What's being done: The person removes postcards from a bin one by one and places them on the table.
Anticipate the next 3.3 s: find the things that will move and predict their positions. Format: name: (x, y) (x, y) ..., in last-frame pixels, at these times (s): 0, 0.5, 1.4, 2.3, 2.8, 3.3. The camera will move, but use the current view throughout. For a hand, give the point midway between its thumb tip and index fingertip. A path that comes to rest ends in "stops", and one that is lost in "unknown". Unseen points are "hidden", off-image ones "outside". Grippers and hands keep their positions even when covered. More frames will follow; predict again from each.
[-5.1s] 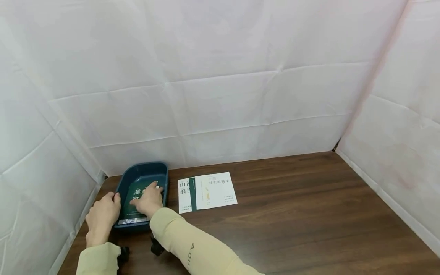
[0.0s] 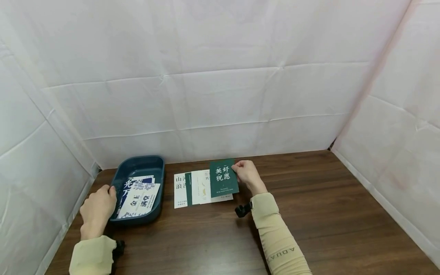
right hand: (234, 167) (233, 171) (232, 172) (234, 170) (230, 163) (222, 161)

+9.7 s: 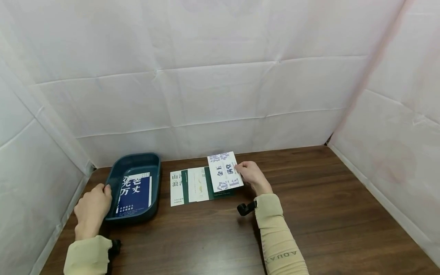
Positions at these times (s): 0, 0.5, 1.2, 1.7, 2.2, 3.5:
white postcard with purple flowers: (225, 172) (230, 176) (227, 180) stops
right hand: (236, 167) (241, 172) (239, 175) (238, 176) (239, 176) (223, 168)

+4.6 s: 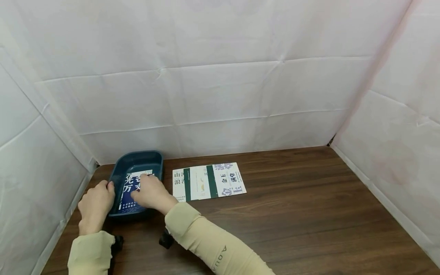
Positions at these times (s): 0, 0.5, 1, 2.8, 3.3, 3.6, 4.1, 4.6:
blue postcard with four large white characters: (132, 192) (133, 190) hidden (127, 188) (126, 183) (129, 183) (134, 179) (139, 179)

